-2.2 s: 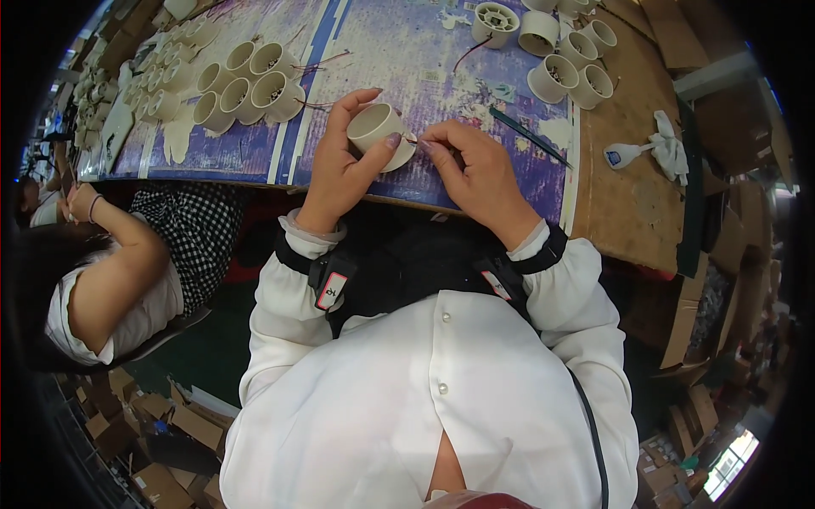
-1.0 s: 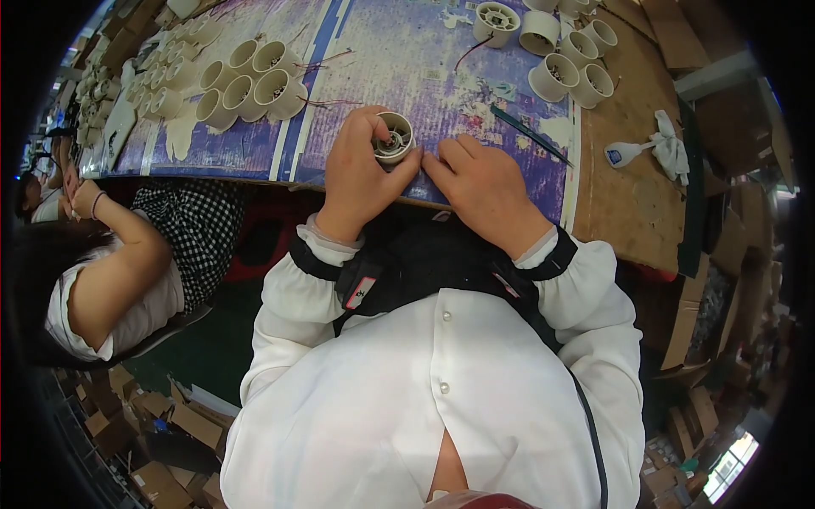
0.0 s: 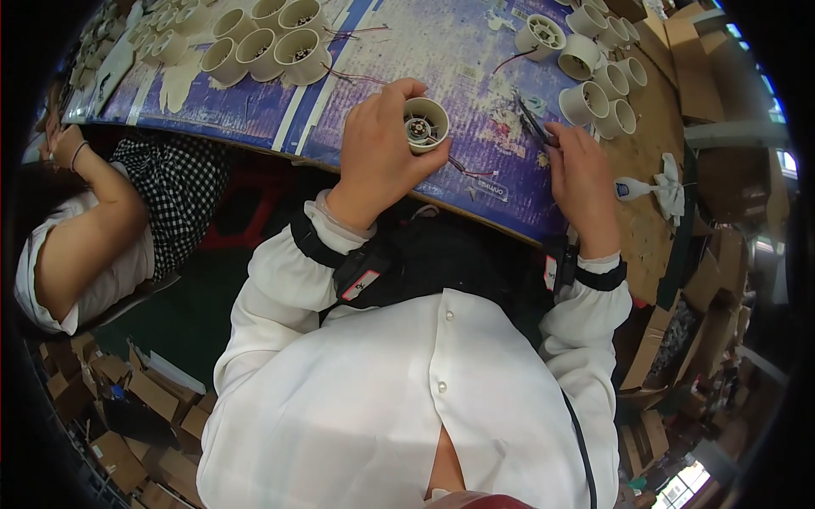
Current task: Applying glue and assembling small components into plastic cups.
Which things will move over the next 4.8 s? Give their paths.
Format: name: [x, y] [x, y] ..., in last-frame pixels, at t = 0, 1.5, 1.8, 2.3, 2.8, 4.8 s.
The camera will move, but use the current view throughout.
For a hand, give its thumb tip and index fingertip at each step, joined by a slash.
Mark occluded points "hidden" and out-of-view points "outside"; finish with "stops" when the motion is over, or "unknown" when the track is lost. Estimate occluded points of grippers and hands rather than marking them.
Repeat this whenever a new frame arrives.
black tweezers: [535, 125] [483, 103] [478, 107] [485, 108] stops
right hand: [555, 147]/[552, 127] [468, 115]/[468, 98] [459, 118]/[461, 102] [468, 115]/[470, 103] [467, 115]/[471, 102] [465, 119]/[467, 108]

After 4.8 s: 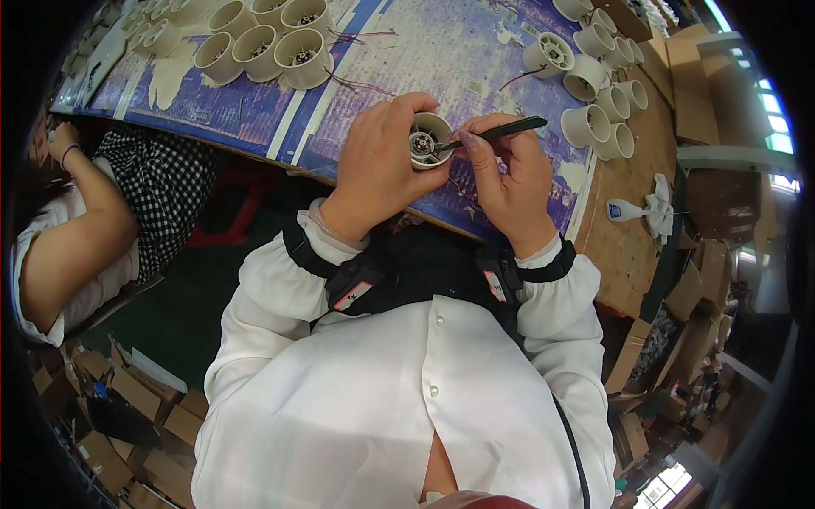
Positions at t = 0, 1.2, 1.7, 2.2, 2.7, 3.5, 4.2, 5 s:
cream plastic cup with wired component: hidden hidden [429, 144] [432, 144] [432, 143] [432, 142] [420, 133] [367, 102]
black tweezers: [492, 134] [491, 127] [503, 135] [495, 140] [494, 143] [496, 140] [591, 154] [479, 165]
right hand: [470, 138]/[473, 127] [466, 135]/[468, 123] [488, 136]/[490, 124] [470, 142]/[472, 131] [470, 146]/[472, 134] [471, 143]/[472, 133] [539, 152]/[548, 136] [615, 212]/[630, 211]

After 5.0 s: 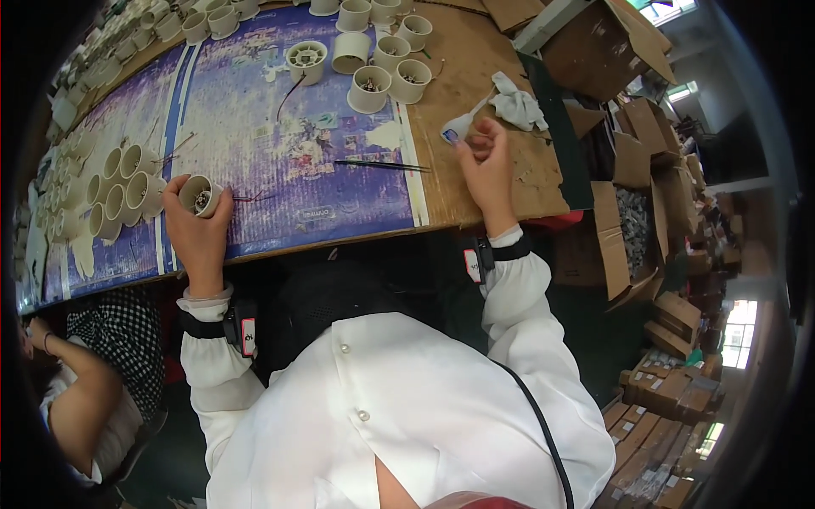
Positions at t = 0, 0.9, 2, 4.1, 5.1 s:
cream plastic cup with wired component: [200, 197] [205, 196] [208, 199] [225, 198] hidden
small white glue bottle with blue label: [458, 127] [313, 168] [309, 170] [297, 168] [290, 164]
left hand: [222, 189]/[188, 178] [230, 190]/[193, 175] [239, 198]/[198, 176] [248, 199]/[210, 176] unknown
right hand: [460, 136]/[478, 125] [329, 152]/[315, 150] [315, 182]/[311, 159] [324, 178]/[324, 141] [317, 173]/[315, 136]

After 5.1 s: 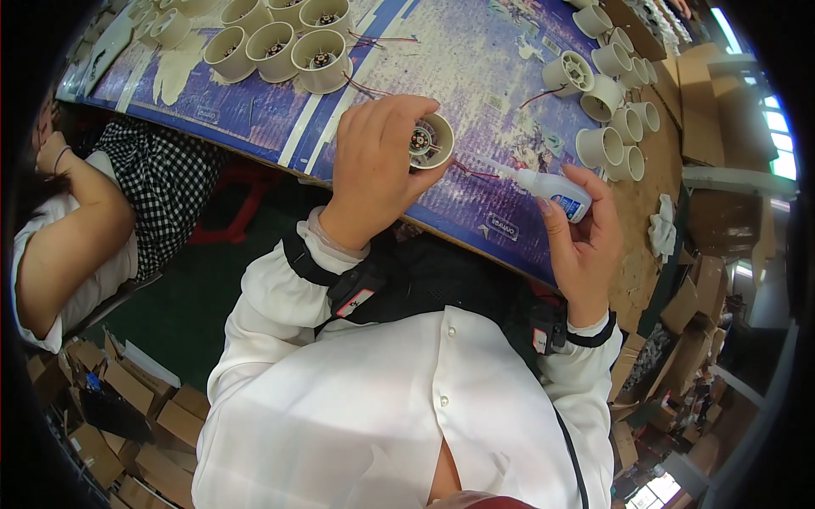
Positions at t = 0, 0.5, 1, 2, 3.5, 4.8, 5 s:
cream plastic cup with wired component: hidden [428, 140] [428, 139] [407, 139] [285, 99] stops
small white glue bottle with blue label: [554, 193] [554, 193] [554, 193] [607, 214] [642, 226] stops
cream plastic cup with wired component: [568, 74] [568, 74] [568, 74] [568, 74] [568, 69] [492, 119] [493, 118]
right hand: [544, 202]/[563, 168] [544, 202]/[563, 170] [544, 202]/[564, 167] [603, 225]/[601, 195] [552, 68]/[575, 40] [528, 136]/[529, 108] [522, 140]/[518, 112]

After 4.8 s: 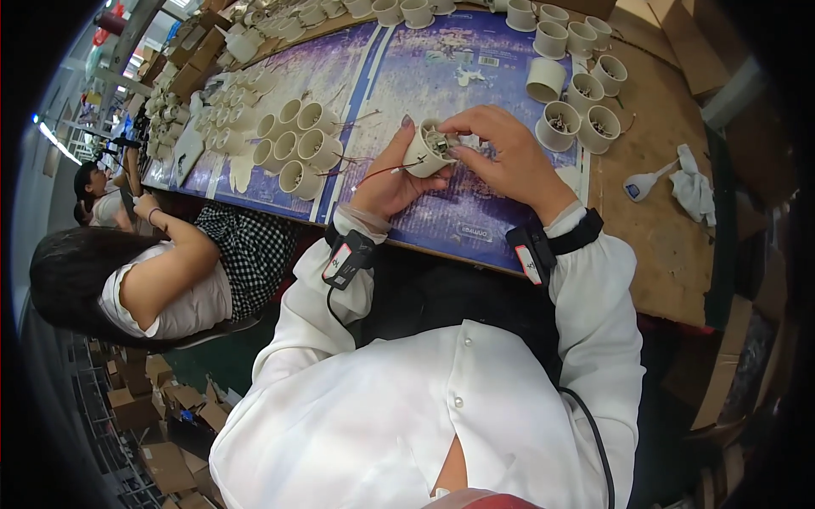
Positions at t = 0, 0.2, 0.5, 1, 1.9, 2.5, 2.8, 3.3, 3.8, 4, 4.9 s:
left hand: [401, 120]/[447, 132] [405, 119]/[451, 130] [406, 121]/[450, 134] [404, 120]/[448, 134] [406, 121]/[449, 137] [400, 121]/[444, 136] [396, 126]/[438, 131] [421, 137]/[427, 135] [418, 144]/[428, 126] [418, 145]/[427, 124] [408, 141]/[422, 120]
right hand: [465, 147]/[448, 126] [462, 153]/[444, 133] [458, 150]/[443, 133] [454, 152]/[440, 134] [448, 153]/[442, 140] [458, 149]/[448, 137] [452, 155]/[441, 144] [451, 156]/[444, 137] [453, 143]/[443, 131] [457, 146]/[449, 131] [463, 147]/[460, 138]

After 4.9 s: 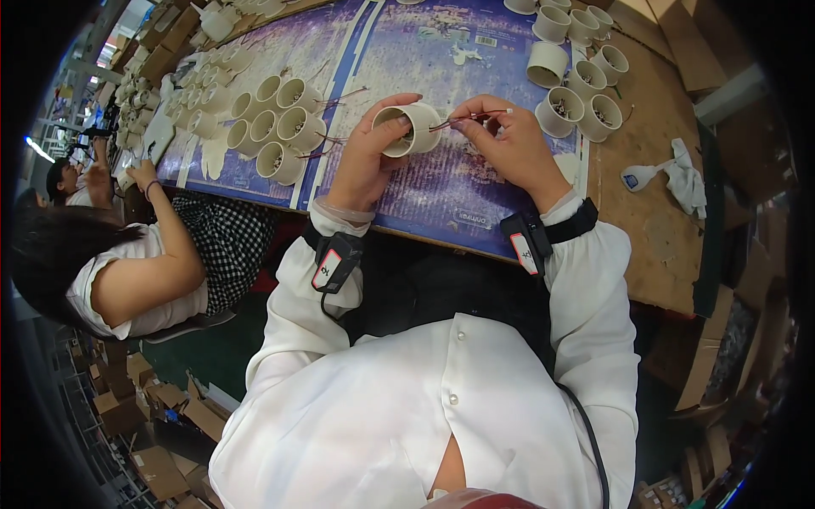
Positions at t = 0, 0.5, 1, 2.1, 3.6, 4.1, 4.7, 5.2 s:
cream plastic cup with wired component: [407, 130] [418, 135] [417, 134] [414, 133] [406, 130] [406, 142] [411, 141] [430, 154]
left hand: [401, 121]/[414, 99] [421, 127]/[418, 101] [421, 127]/[419, 104] [414, 125]/[419, 105] [416, 121]/[408, 97] [426, 153]/[410, 125] [434, 153]/[402, 120] [441, 172]/[422, 117]
right hand: [459, 129]/[455, 119] [460, 146]/[457, 126] [455, 139]/[453, 129] [454, 135]/[451, 127] [448, 145]/[446, 138] [453, 160]/[445, 155] [510, 134]/[500, 123] [568, 189]/[560, 171]

